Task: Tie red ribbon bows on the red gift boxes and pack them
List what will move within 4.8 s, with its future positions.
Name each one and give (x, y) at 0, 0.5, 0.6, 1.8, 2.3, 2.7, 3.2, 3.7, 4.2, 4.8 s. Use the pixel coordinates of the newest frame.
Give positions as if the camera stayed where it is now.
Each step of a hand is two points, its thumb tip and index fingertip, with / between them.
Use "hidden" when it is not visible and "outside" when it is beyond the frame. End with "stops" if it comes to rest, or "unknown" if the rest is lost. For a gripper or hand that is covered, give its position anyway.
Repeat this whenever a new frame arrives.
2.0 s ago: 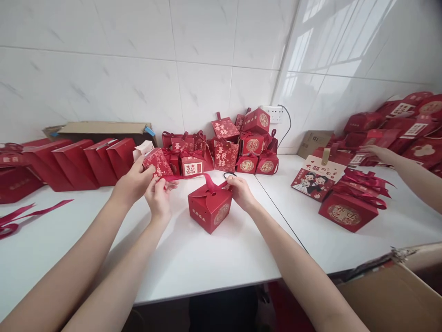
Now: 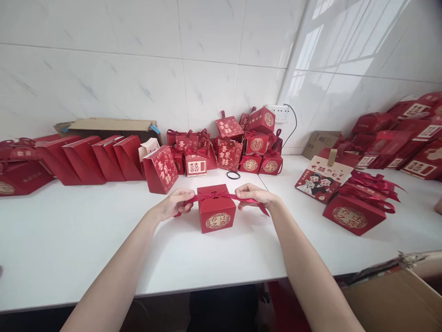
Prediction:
red gift box with gold emblem: (216, 208) (216, 209) (216, 209) (221, 213) (220, 217) (224, 228) (225, 235) (227, 261) (228, 271) (228, 273)
red satin ribbon: (215, 196) (214, 197) (216, 197) (223, 197) (225, 166) (229, 155) (230, 218) (226, 245) (227, 256) (228, 258)
left hand: (197, 194)/(186, 203) (198, 199)/(189, 206) (197, 199)/(188, 205) (165, 179)/(164, 188) (211, 149)/(221, 146) (221, 151)/(227, 138) (200, 200)/(195, 201) (213, 243)/(197, 261) (208, 254)/(191, 274) (205, 254)/(191, 273)
right hand: (236, 195)/(242, 201) (235, 200)/(241, 204) (236, 199)/(243, 203) (256, 180)/(252, 187) (255, 149)/(234, 148) (258, 142)/(233, 139) (259, 191)/(266, 209) (241, 241)/(252, 250) (247, 257)/(256, 263) (252, 258)/(260, 266)

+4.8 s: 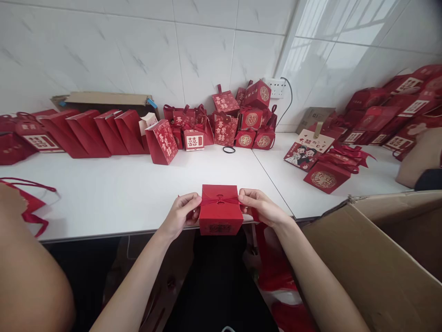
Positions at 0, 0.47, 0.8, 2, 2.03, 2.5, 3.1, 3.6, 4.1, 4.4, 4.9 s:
red satin ribbon: (220, 199) (222, 197) (219, 194) (214, 191) (214, 192) (215, 183) (213, 193) (216, 191) (214, 192) (216, 192) (220, 194)
left hand: (203, 197)/(193, 212) (205, 194)/(195, 208) (202, 199)/(200, 195) (198, 196)/(209, 198) (200, 195)/(209, 199) (221, 184)/(226, 191) (214, 180)/(213, 182) (214, 190)/(216, 189) (215, 197)/(220, 198) (218, 195)/(223, 195) (217, 189)/(222, 201)
right hand: (238, 197)/(245, 205) (240, 193)/(244, 202) (226, 187)/(224, 194) (220, 192)/(218, 186) (220, 192)/(217, 186) (220, 194)/(216, 196) (219, 195)/(228, 195) (219, 192)/(227, 193) (220, 195)/(222, 195) (223, 193)/(222, 193) (226, 193)/(224, 193)

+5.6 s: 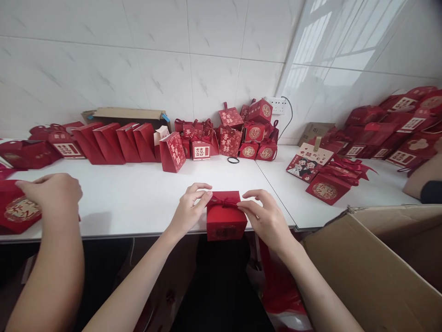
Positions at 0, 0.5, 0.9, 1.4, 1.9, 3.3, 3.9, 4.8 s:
red gift box with gold emblem: (225, 217) (226, 217) (227, 217) (226, 216) (227, 220) (230, 221) (230, 223) (234, 218)
red satin ribbon: (224, 202) (228, 204) (230, 206) (226, 204) (228, 205) (232, 211) (233, 207) (230, 202)
left hand: (211, 192)/(215, 204) (218, 201)/(217, 209) (220, 208)/(222, 209) (214, 209)/(214, 213) (210, 208)/(211, 212) (218, 209)/(228, 207) (217, 210)/(236, 202) (226, 211)/(234, 194)
right hand: (244, 205)/(236, 206) (247, 208)/(237, 207) (243, 210)/(237, 210) (239, 206)/(240, 202) (248, 204)/(252, 206) (242, 204)/(244, 221) (229, 189)/(231, 190) (238, 209)/(246, 218)

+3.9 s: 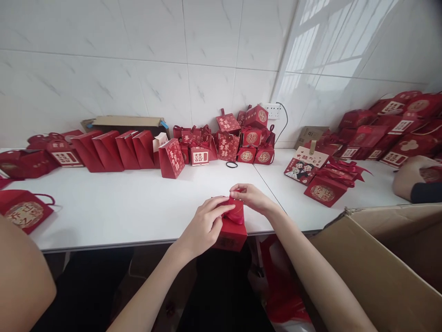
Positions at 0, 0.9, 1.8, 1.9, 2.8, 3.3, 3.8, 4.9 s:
red gift box with gold emblem: (231, 228) (235, 223) (228, 222) (228, 222) (231, 224) (200, 222) (209, 221) (211, 221)
red satin ribbon: (234, 211) (231, 207) (229, 207) (229, 207) (230, 208) (203, 209) (211, 209) (212, 210)
left hand: (218, 215)/(236, 206) (227, 216)/(234, 199) (217, 205)/(209, 217) (217, 205)/(208, 216) (228, 219)/(216, 196) (187, 204)/(190, 200) (208, 207)/(208, 205) (213, 204)/(212, 209)
right hand: (230, 194)/(231, 195) (239, 213)/(247, 223) (244, 207)/(251, 220) (245, 207)/(252, 221) (243, 199)/(242, 207) (223, 222)/(223, 230) (213, 233)/(215, 241) (229, 227)/(236, 246)

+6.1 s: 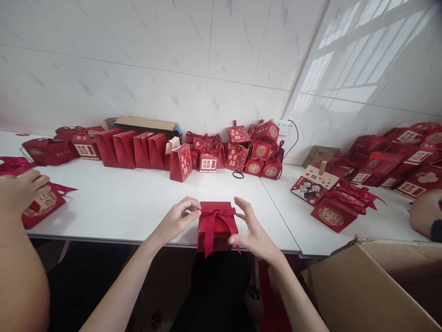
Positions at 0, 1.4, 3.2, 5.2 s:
red gift box with gold emblem: (216, 228) (215, 235) outside hidden
red satin ribbon: (216, 217) (214, 223) outside hidden
left hand: (201, 210)/(200, 213) (202, 210)/(196, 213) (299, 243)/(297, 245) outside
right hand: (225, 237)/(234, 199) (219, 253)/(227, 202) unknown

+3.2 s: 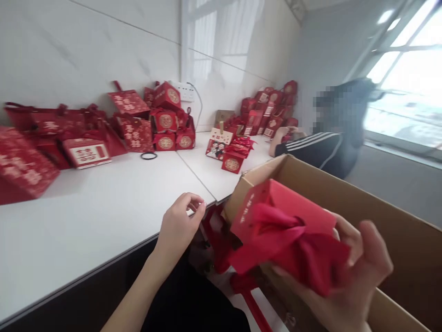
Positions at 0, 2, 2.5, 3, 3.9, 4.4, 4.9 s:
red floral gift bag: (22, 166) (22, 166) (22, 166) (22, 166) outside outside outside
left hand: (204, 204)/(204, 206) (287, 238)/(279, 212) (243, 232)/(257, 208) (26, 183)/outside (3, 188)/outside (79, 181)/(63, 165) (69, 180)/(56, 168)

